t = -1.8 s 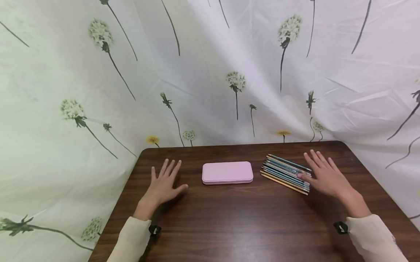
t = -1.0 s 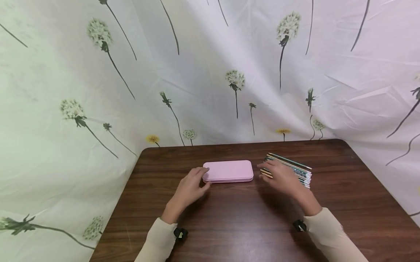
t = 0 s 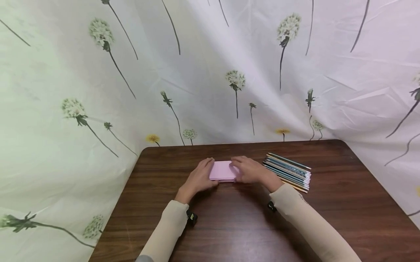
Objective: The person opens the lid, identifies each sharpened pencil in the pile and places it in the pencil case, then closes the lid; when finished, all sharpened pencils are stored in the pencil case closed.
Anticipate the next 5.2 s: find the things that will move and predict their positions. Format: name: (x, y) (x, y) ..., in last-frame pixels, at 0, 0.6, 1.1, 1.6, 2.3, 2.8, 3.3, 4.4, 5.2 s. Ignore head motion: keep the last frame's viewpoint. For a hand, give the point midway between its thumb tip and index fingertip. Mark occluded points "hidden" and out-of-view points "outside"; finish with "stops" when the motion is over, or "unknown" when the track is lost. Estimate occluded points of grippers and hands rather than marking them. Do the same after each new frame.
right hand: (224, 172) (223, 174) (223, 175) (223, 175) (223, 177) (223, 172) (228, 162) (241, 150) (246, 143)

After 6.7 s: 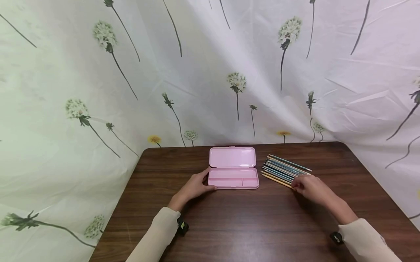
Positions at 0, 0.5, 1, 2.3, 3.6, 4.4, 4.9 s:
yellow pencil: (283, 184) (284, 184) (283, 184) (278, 172) (238, 160) (235, 172) (234, 176)
right hand: (284, 188) (284, 189) (286, 192) (289, 177) (248, 160) (243, 169) (240, 175)

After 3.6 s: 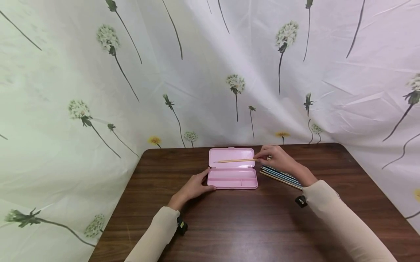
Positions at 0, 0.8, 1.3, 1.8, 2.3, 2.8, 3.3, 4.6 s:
yellow pencil: (237, 160) (234, 172) (233, 176) (233, 178) hidden hidden hidden hidden
right hand: (247, 160) (242, 170) (240, 175) (239, 177) (247, 165) (275, 156) (293, 160) (294, 168)

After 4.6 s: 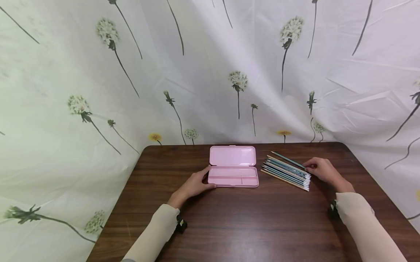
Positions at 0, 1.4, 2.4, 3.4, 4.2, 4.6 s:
dark green pencil: (290, 160) (278, 146) (242, 147) (234, 169) (233, 174) (234, 174)
right hand: (296, 167) (287, 151) (255, 150) (241, 169) (240, 172) (255, 160)

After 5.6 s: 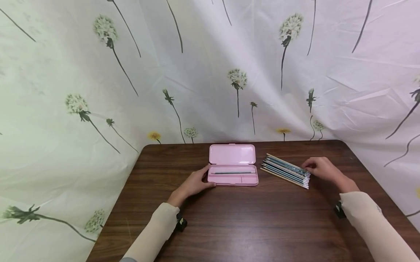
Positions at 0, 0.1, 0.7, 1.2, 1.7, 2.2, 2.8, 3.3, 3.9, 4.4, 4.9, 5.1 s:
teal pencil: (287, 164) (287, 164) (287, 164) (287, 164) (287, 163) (279, 156) (254, 148) (237, 149) (232, 159) (232, 167) (233, 171) (233, 172)
right hand: (295, 168) (295, 170) (296, 171) (296, 171) (296, 170) (288, 161) (265, 153) (249, 151) (242, 159) (241, 166) (239, 171) (239, 171)

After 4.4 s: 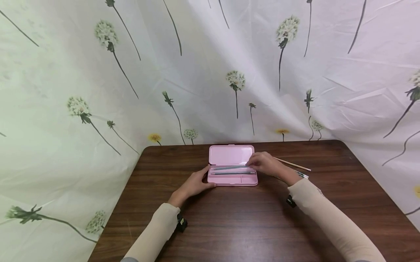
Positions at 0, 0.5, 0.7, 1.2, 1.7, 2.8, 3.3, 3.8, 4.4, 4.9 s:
blue-teal pencil: hidden hidden hidden hidden hidden (286, 166) (286, 166) (286, 165) (286, 163) (272, 151)
right hand: (240, 167) (238, 172) (238, 172) (242, 166) (259, 156) (292, 174) (293, 175) (294, 175) (293, 167) (280, 156)

